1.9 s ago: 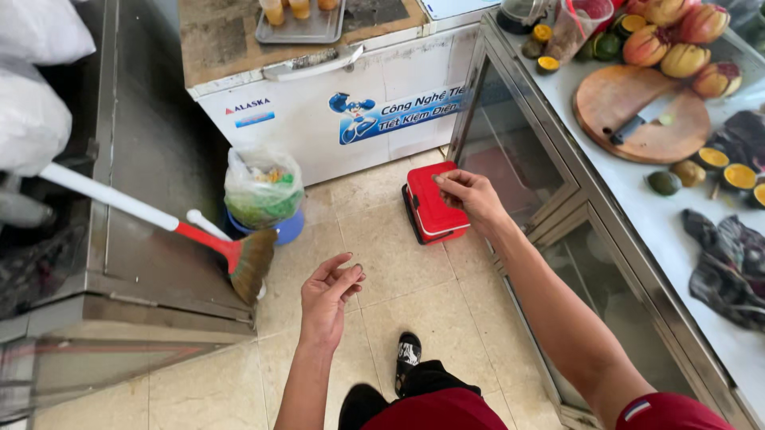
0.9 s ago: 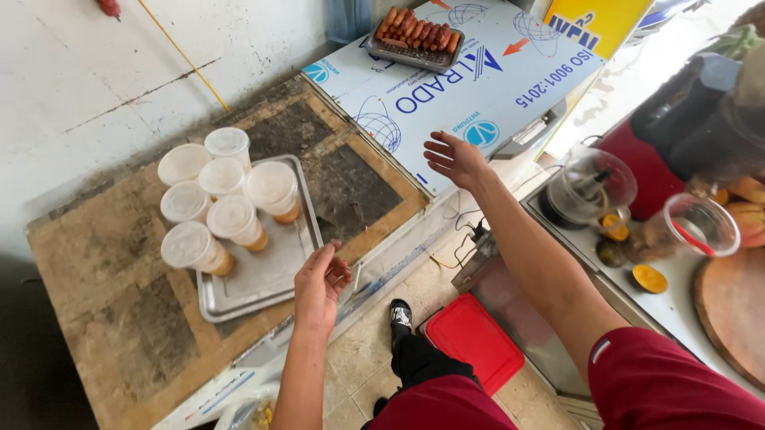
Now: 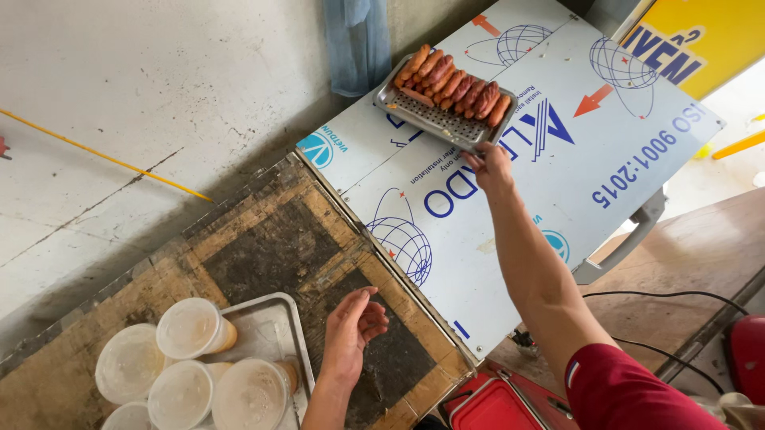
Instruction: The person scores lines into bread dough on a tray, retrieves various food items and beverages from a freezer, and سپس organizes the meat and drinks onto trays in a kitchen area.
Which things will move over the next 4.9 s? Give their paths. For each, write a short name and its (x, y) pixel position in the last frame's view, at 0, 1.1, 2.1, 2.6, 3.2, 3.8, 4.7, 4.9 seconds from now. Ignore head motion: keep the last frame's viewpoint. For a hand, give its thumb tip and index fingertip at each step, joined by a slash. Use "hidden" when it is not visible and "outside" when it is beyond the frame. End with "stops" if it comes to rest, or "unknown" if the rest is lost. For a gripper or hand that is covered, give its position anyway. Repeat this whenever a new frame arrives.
perforated metal tray of sausages: (446, 100) outside hidden hidden hidden hidden hidden hidden
left hand: (364, 294)/(377, 291) outside/(621, 389) outside unknown
right hand: (479, 143)/(482, 139) outside unknown

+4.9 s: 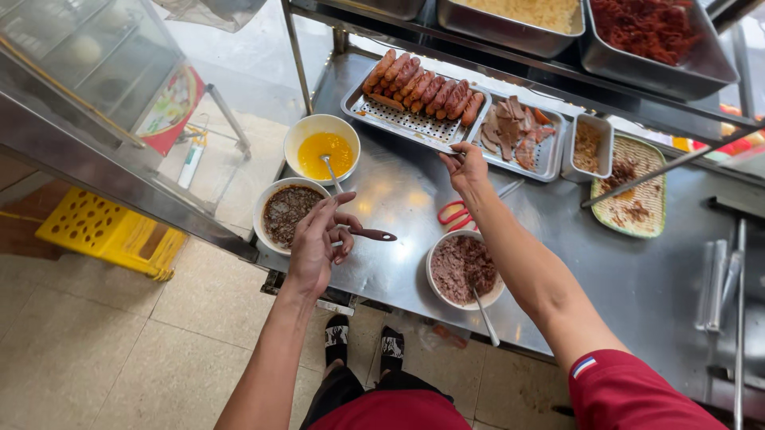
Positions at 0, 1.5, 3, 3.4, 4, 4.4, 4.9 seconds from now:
perforated metal tray of sausages: (415, 105) (287, 161) hidden hidden hidden hidden hidden
left hand: (330, 202)/(352, 196) (42, 374)/(74, 347) outside outside outside outside outside
right hand: (456, 146)/(453, 145) (150, 288)/(135, 278) outside outside outside outside outside

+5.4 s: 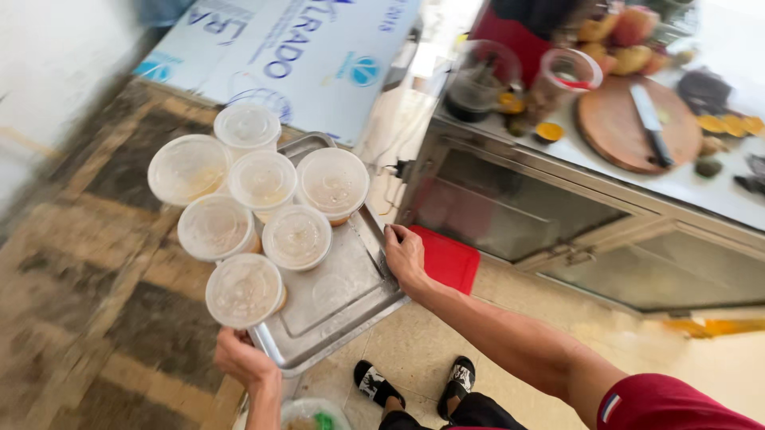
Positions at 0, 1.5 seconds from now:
metal tray with lidded drink cups: (313, 253) (726, 179)
left hand: (226, 325)/(248, 326) (653, 139)/(649, 165)
right hand: (389, 227)/(389, 227) outside/(764, 218)

